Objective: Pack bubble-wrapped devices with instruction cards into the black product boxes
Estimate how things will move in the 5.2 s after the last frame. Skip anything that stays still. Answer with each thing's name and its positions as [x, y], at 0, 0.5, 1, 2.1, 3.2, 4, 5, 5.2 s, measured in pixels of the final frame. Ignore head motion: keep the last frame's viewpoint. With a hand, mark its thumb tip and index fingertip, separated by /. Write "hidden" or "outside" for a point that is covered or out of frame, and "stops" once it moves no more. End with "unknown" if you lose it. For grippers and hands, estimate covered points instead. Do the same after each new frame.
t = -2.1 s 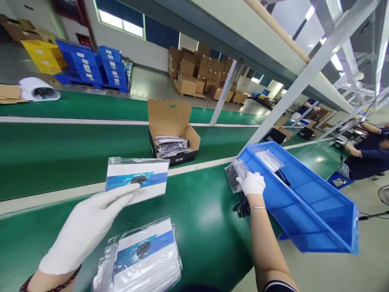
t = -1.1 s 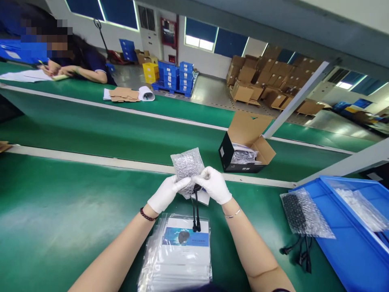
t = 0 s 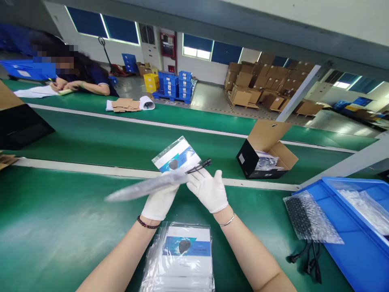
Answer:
bagged blue and white instruction card: [177, 159] [187, 170] [184, 169] [180, 177] [181, 178] [183, 178] [151, 125] [138, 131]
bubble-wrapped device with black cables: [149, 187] [181, 215] hidden [205, 177] [205, 177] [204, 178] [165, 116] [149, 113]
left hand: [173, 174]/[178, 173] [185, 187]/[184, 184] [178, 185]/[181, 180] [176, 184]/[167, 190] [177, 185]/[170, 192] [177, 184]/[173, 192] [142, 159]/[134, 156] [134, 167]/[136, 159]
right hand: [217, 168]/[197, 168] [192, 186]/[190, 174] unknown

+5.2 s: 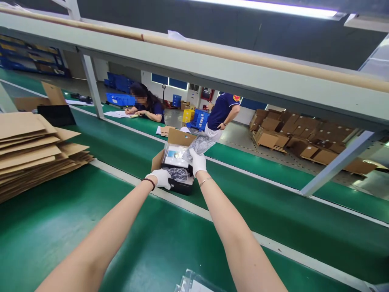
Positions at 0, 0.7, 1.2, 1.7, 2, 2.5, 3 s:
bagged blue and white instruction card: [177, 155] [187, 164] [196, 169] stops
bubble-wrapped device with black cables: [200, 147] [187, 175] [196, 179] [235, 193] stops
bagged blue and white instruction card: [204, 288] [204, 288] [204, 288] [204, 288] outside [249, 267] [251, 254]
bubble-wrapped device with black cables: outside outside outside outside outside outside [282, 238]
left hand: [168, 188]/[170, 181] [175, 191]/[185, 176] [184, 190]/[191, 187] unknown
right hand: [190, 149]/[192, 147] [195, 186]/[195, 179] [198, 191]/[200, 189] [199, 258]/[199, 236] outside/[224, 289] outside [297, 249]/[301, 259]

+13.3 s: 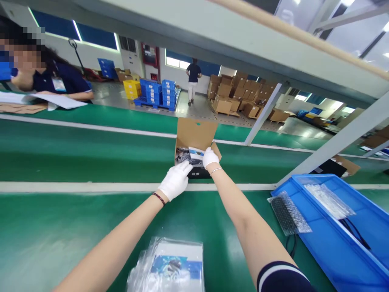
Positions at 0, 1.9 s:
bagged blue and white instruction card: [197, 154] [236, 157]
bubble-wrapped device with black cables: [190, 160] [232, 163]
bagged blue and white instruction card: [176, 266] [182, 205]
bubble-wrapped device with black cables: [289, 213] [179, 176]
left hand: [185, 175]/[193, 167] [181, 188]/[185, 186]
right hand: [207, 155]/[211, 145] [185, 188]/[190, 187]

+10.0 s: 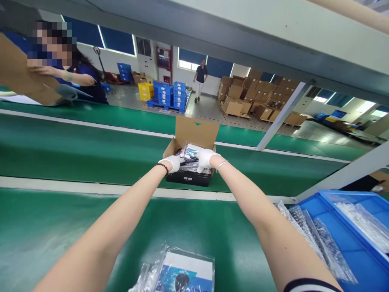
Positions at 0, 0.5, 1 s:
bagged blue and white instruction card: [193, 152] [205, 155] [214, 157]
bubble-wrapped device with black cables: [190, 162] [195, 163] [204, 162]
left hand: [178, 168]/[187, 161] [185, 173]/[192, 167] [196, 182]/[205, 173]
right hand: [199, 173]/[198, 164] [203, 176]/[202, 171] [212, 163]/[215, 161]

